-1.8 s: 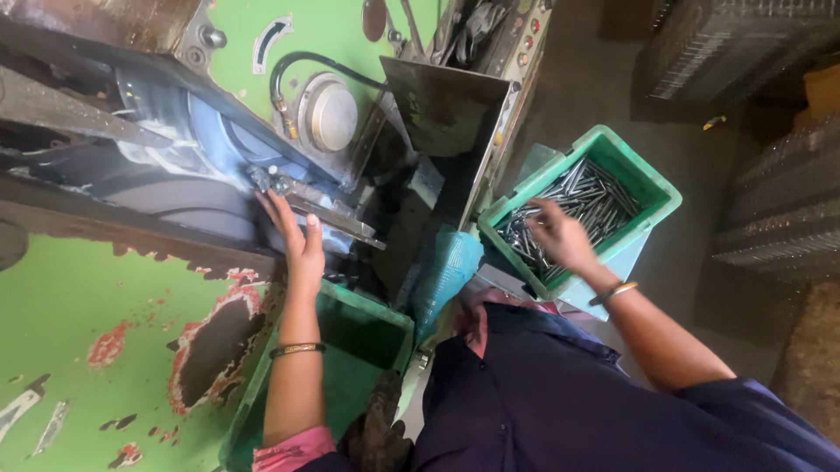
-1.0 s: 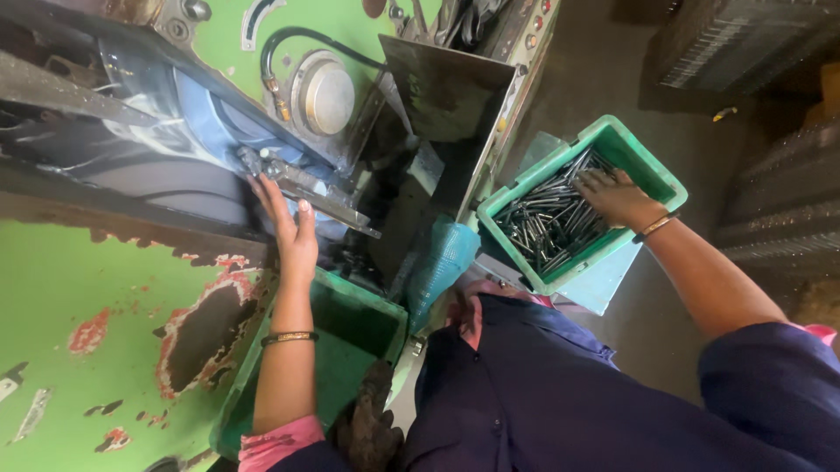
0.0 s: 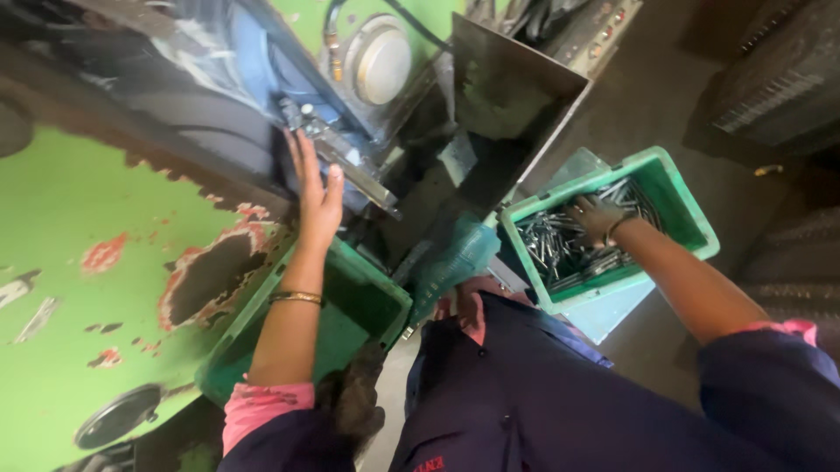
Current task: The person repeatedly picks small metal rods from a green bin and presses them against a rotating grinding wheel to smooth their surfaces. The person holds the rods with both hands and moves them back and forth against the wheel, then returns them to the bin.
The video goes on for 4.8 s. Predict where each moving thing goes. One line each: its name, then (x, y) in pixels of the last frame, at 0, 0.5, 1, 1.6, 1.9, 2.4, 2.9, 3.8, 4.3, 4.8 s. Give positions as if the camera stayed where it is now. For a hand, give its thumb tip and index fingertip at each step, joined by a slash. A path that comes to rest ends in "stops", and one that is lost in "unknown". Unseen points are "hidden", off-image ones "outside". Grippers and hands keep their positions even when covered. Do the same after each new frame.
bunch of small metal rods: hidden hidden hidden hidden hidden hidden hidden (575, 233) (588, 245) (577, 223)
right hand: (583, 246)/(569, 208) (566, 230)/(555, 193) (557, 222)/(552, 207) (563, 256)/(546, 212) (571, 239)/(555, 214) (563, 233)/(554, 212) (574, 231)/(566, 213) (561, 225)/(558, 228) (566, 247)/(571, 251) (558, 216)/(559, 219)

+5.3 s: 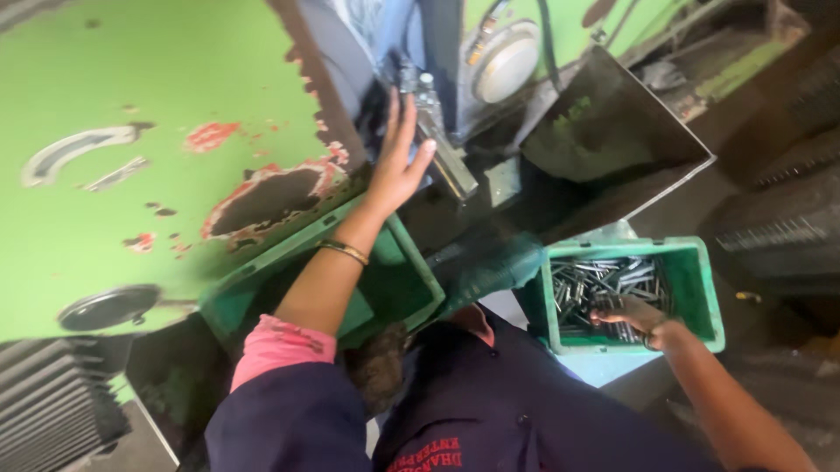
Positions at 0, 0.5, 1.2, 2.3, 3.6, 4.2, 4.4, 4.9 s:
bunch of small metal rods: (614, 319) (519, 244) (495, 212) (486, 211) (499, 203) (479, 186) (478, 189) (491, 193)
left hand: (431, 145)/(408, 97) (445, 150)/(410, 91) (430, 148)/(409, 98) (451, 187)/(403, 99) (439, 157)/(408, 108) (459, 178)/(403, 95) (456, 179)/(400, 90) (443, 170)/(403, 92)
right hand: (594, 318)/(591, 311) (515, 245)/(505, 230) (494, 196)/(490, 192) (478, 200)/(472, 198) (498, 199)/(486, 178) (472, 180)/(470, 155) (474, 179)/(469, 163) (489, 178)/(482, 162)

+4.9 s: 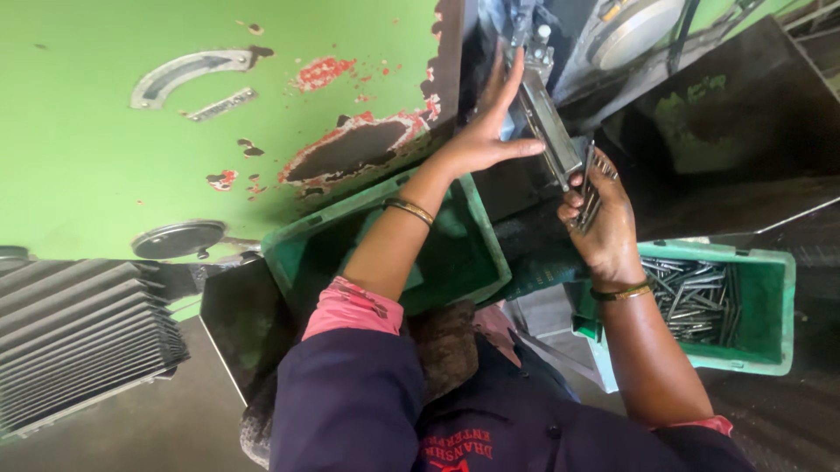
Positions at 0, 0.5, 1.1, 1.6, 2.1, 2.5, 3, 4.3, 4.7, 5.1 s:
left hand: (542, 149)/(519, 52) (544, 140)/(519, 55) (538, 124)/(527, 58) (548, 155)/(520, 49) (550, 164)/(522, 54) (544, 138)/(527, 60) (554, 179)/(526, 64) (549, 142)/(526, 66) stops
right hand: (595, 167)/(588, 147) (601, 172)/(594, 168) (605, 182)/(592, 154) (577, 181)/(570, 151) (595, 176)/(599, 152) (594, 173)/(585, 160) (564, 175)/(549, 157) (595, 182)/(575, 169) (575, 190)/(581, 199) (596, 183)/(582, 188)

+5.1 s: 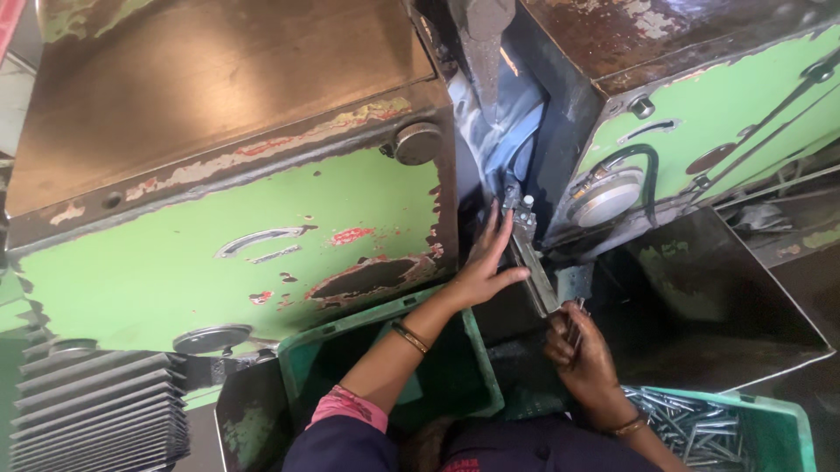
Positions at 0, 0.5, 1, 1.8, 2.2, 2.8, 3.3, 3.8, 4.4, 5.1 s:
bunch of small metal rods: (575, 324) (582, 325) (575, 328) (563, 320) (570, 313) (570, 337) (576, 346) (570, 346) (581, 335) (557, 335)
left hand: (528, 275)/(509, 210) (534, 310)/(509, 209) (527, 277)/(511, 211) (533, 298)/(508, 209) (527, 271)/(511, 212) (529, 280)/(509, 210) (529, 271)/(512, 212) (529, 277)/(510, 215) (535, 304)/(507, 211) (522, 274)/(507, 216)
right hand: (576, 312)/(564, 314) (588, 311)/(587, 294) (585, 308)/(571, 295) (566, 312)/(551, 291) (575, 306)/(560, 286) (569, 324)/(559, 296) (562, 337)/(564, 342) (575, 321)/(569, 316) (595, 320)/(585, 306) (563, 345)/(559, 306)

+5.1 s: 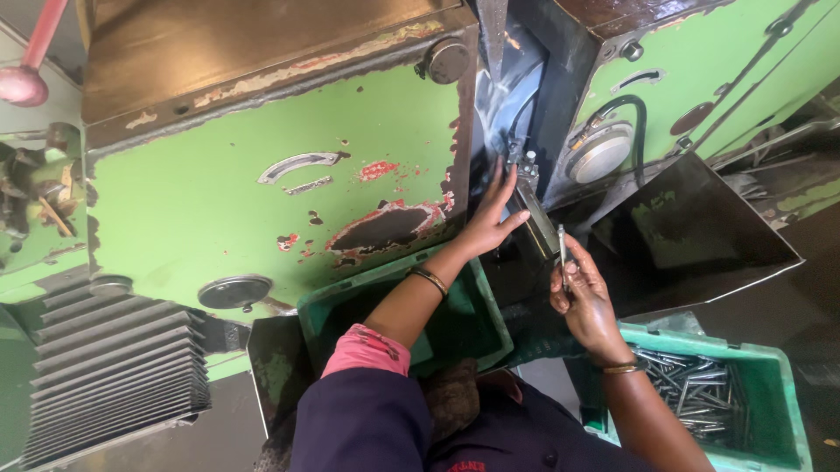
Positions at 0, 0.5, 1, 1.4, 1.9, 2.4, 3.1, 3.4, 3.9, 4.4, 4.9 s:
bunch of small metal rods: (563, 258) (571, 270) (575, 265) (579, 268) (564, 256) (565, 270) (572, 268) (580, 258) (577, 252) (560, 268) (554, 261)
left hand: (528, 216)/(513, 165) (539, 235)/(513, 163) (541, 248)/(509, 163) (535, 228)/(513, 162) (528, 214)/(513, 163) (536, 234)/(511, 163) (539, 245)/(511, 163) (534, 224)/(514, 164) (531, 214)/(515, 163) (536, 231)/(514, 163) (540, 249)/(510, 163)
right hand: (569, 264)/(563, 235) (584, 251)/(562, 241) (584, 257)/(585, 241) (592, 251)/(583, 241) (567, 265)/(564, 230) (577, 251)/(557, 241) (580, 258)/(578, 239) (585, 257)/(585, 249) (583, 257)/(573, 231) (577, 253)/(561, 235) (577, 251)/(555, 238)

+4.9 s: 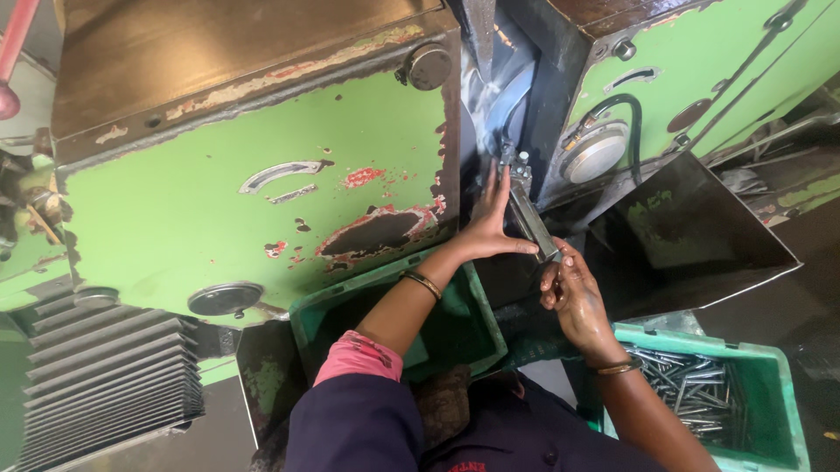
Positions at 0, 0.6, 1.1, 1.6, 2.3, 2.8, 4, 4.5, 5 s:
bunch of small metal rods: hidden hidden hidden hidden hidden hidden (665, 367) (655, 382) (648, 362)
left hand: (534, 252)/(502, 165) (522, 219)/(504, 165) (513, 211)/(503, 166) (510, 211)/(494, 165) (512, 209)/(497, 162) stops
right hand: (570, 255)/(549, 241) (567, 254)/(550, 240) (596, 310)/(583, 281) (690, 410)/(706, 374) (675, 423)/(655, 365) (662, 411)/(648, 365) (655, 383)/(660, 354) (640, 389)/(658, 364) (634, 358)/(651, 343)

